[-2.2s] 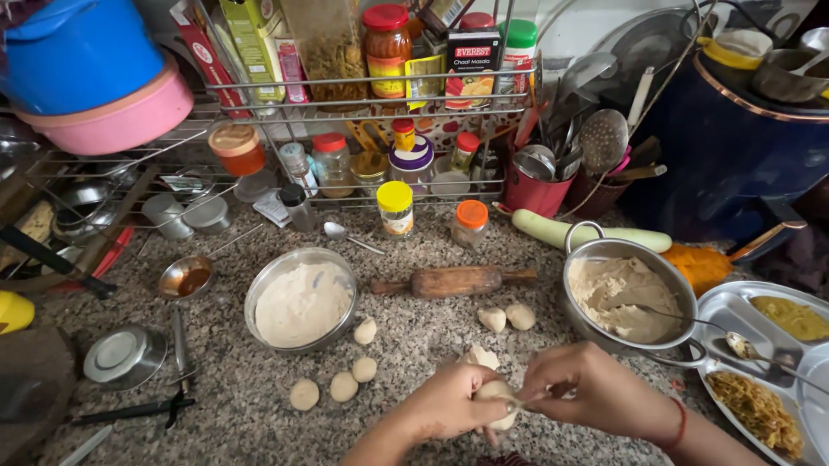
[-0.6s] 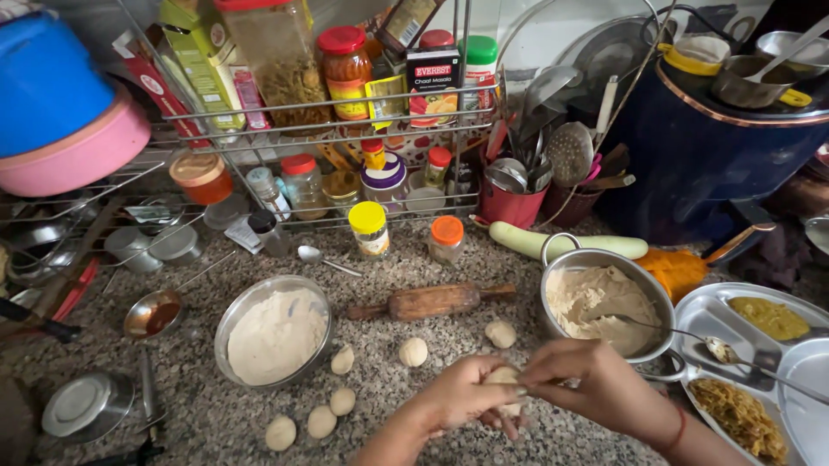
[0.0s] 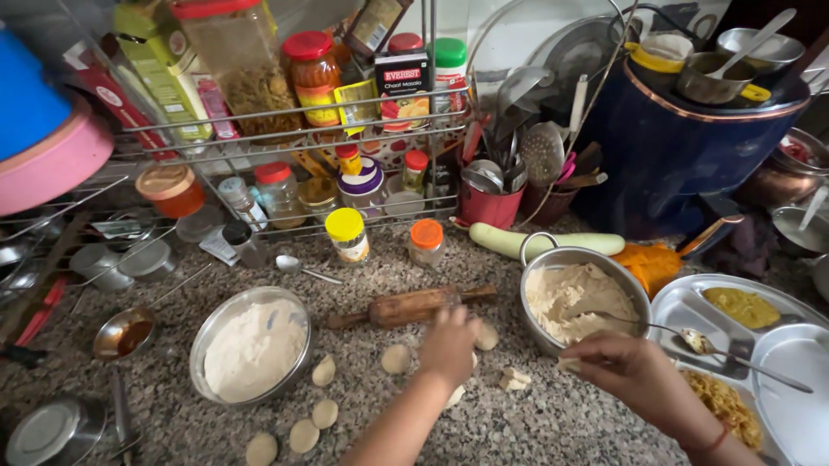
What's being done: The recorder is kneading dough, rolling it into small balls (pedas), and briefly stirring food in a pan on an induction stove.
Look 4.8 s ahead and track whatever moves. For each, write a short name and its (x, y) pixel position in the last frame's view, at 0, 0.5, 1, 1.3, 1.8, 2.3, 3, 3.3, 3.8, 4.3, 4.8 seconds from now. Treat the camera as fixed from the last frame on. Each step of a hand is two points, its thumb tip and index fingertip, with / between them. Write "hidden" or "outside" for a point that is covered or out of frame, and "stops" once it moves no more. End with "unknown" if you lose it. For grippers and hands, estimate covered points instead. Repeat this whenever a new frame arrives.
dough ball: (486, 337) (474, 309) (459, 328) hidden hidden hidden (451, 458) (447, 422) (384, 346) (411, 440) (410, 335)
left hand: (464, 339)/(471, 326) (461, 302)/(478, 306) (447, 292)/(467, 288) (402, 297)/(472, 247) (420, 451)/(459, 231) (347, 323)/(438, 228) outside/(369, 219) outside/(275, 215) (299, 313)/(357, 260) (396, 384)/(440, 407) (399, 371)/(426, 349)
right hand: (574, 369)/(566, 355) (569, 353)/(563, 342) (517, 385)/(503, 360) (507, 388)/(498, 324) (481, 441)/(475, 370) outside/(407, 412) (660, 322)/(470, 170) (588, 310)/(444, 236) (474, 251)/(439, 223) (468, 431)/(436, 397) (497, 410)/(484, 432)

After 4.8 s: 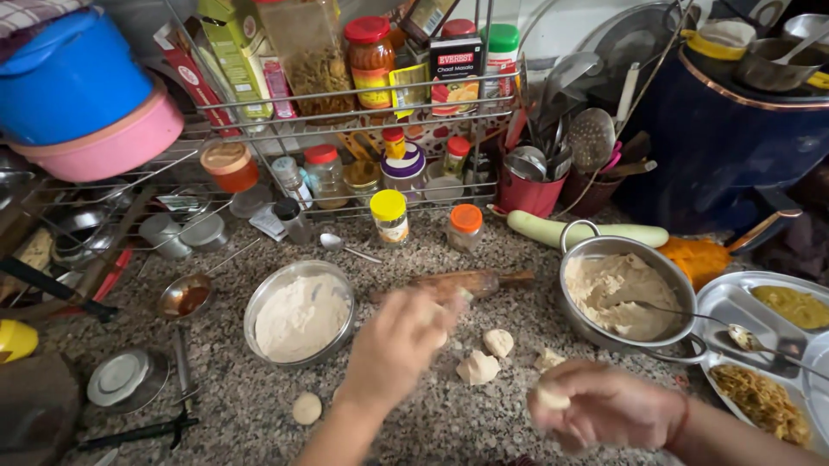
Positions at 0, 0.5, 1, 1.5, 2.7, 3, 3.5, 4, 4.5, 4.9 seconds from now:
dough ball: (497, 343) (497, 343) (498, 341) hidden (487, 370) (485, 348) (475, 365) (481, 333) stops
dough ball: (459, 302) (442, 322) (421, 350) (392, 387) (392, 387) (392, 387) (392, 387) (407, 380) (408, 405) (409, 325)
left hand: (448, 334)/(477, 314) (435, 382)/(434, 370) (411, 314)/(422, 302) (431, 311)/(487, 227) (418, 292)/(457, 232) (396, 281)/(474, 237) (406, 276)/(480, 265) (410, 382)/(392, 352) (411, 393)/(410, 383) (424, 315)/(416, 305)
right hand: (540, 378)/(526, 399) (536, 365)/(537, 352) (498, 364)/(484, 335) (469, 320)/(475, 232) (452, 377)/(456, 279) (532, 416)/(505, 225) (486, 384)/(461, 324) (481, 331)/(477, 316) (541, 343)/(536, 327) (545, 366)/(537, 348)

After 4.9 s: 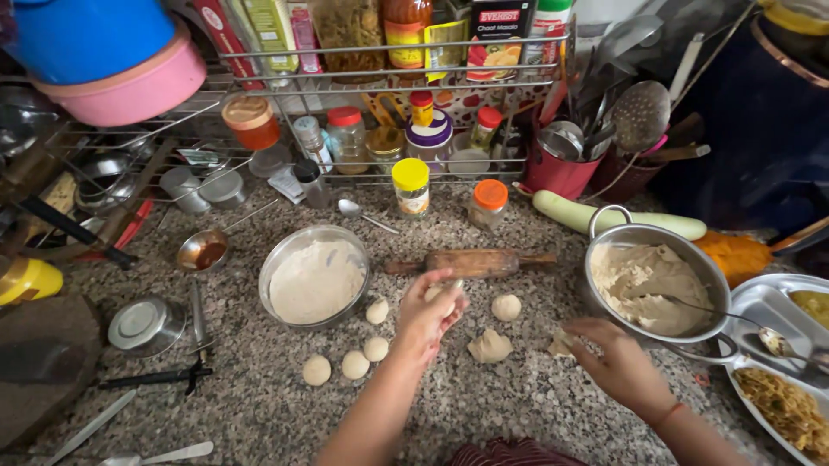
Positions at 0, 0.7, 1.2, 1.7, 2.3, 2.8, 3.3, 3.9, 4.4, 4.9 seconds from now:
dough ball: (440, 293) (498, 290) (558, 295) (551, 299) stops
dough lump: (490, 346) (490, 346) (490, 346) (513, 350) (566, 283) (614, 275) (559, 306) (468, 296) (489, 380) (396, 303)
left hand: (454, 284)/(445, 273) (503, 275)/(493, 262) (556, 287)/(537, 257) (526, 358)/(510, 320) (512, 305)/(511, 185) (572, 363)/(556, 151) (427, 306)/(462, 166) (384, 256)/(472, 219) (505, 423)/(490, 393) (404, 313)/(398, 279)
right hand: (574, 347)/(567, 328) (576, 349)/(576, 318) (557, 365)/(558, 320) (542, 343)/(531, 307) (597, 211)/(584, 147) (811, 224)/(603, 139) (629, 242)/(544, 180) (494, 336)/(489, 269) (527, 413)/(526, 395) (576, 335)/(560, 325)

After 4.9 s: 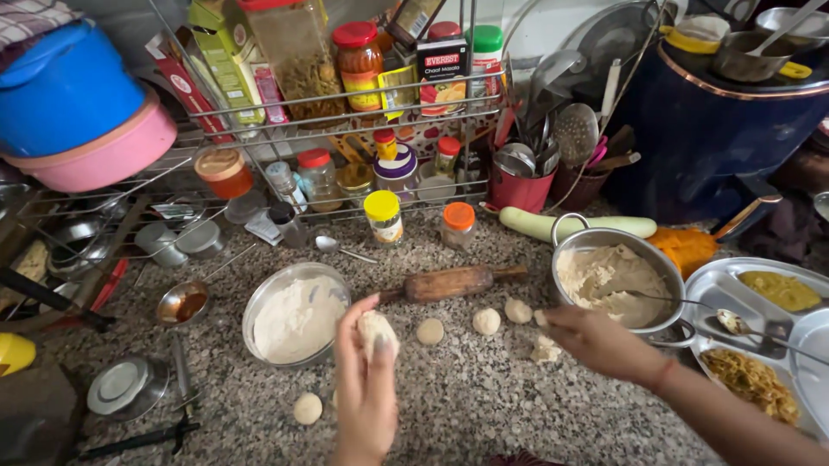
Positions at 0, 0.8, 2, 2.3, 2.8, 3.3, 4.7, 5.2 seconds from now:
dough lump: (377, 334) (455, 387) (498, 374) (524, 376) (515, 384) (498, 363) hidden hidden
left hand: (382, 339)/(374, 309) (426, 333)/(448, 297) (400, 317)/(446, 209) (410, 461)/(414, 197) (290, 441)/(354, 198) (354, 374)/(381, 216) (463, 372)/(487, 352) (494, 324)/(486, 302)
right hand: (552, 346)/(537, 339) (459, 394)/(435, 344) (490, 378)/(488, 288) (645, 371)/(530, 221) (642, 275)/(505, 177) (570, 244)/(474, 197) (552, 400)/(543, 415) (579, 364)/(574, 332)

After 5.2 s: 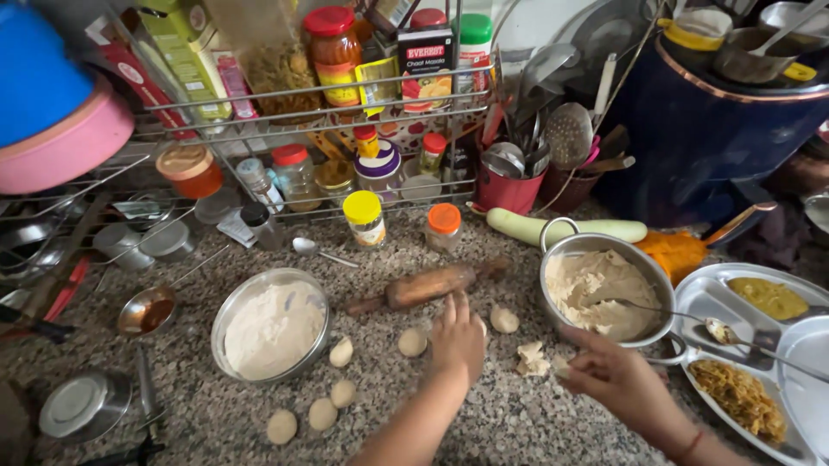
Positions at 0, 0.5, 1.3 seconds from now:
dough ball: (478, 329) (486, 346) hidden
left hand: (479, 332)/(470, 310) (475, 320)/(494, 331) (400, 317)/(425, 258)
right hand: (566, 379)/(561, 343) (516, 356)/(504, 343) (478, 377)/(457, 290)

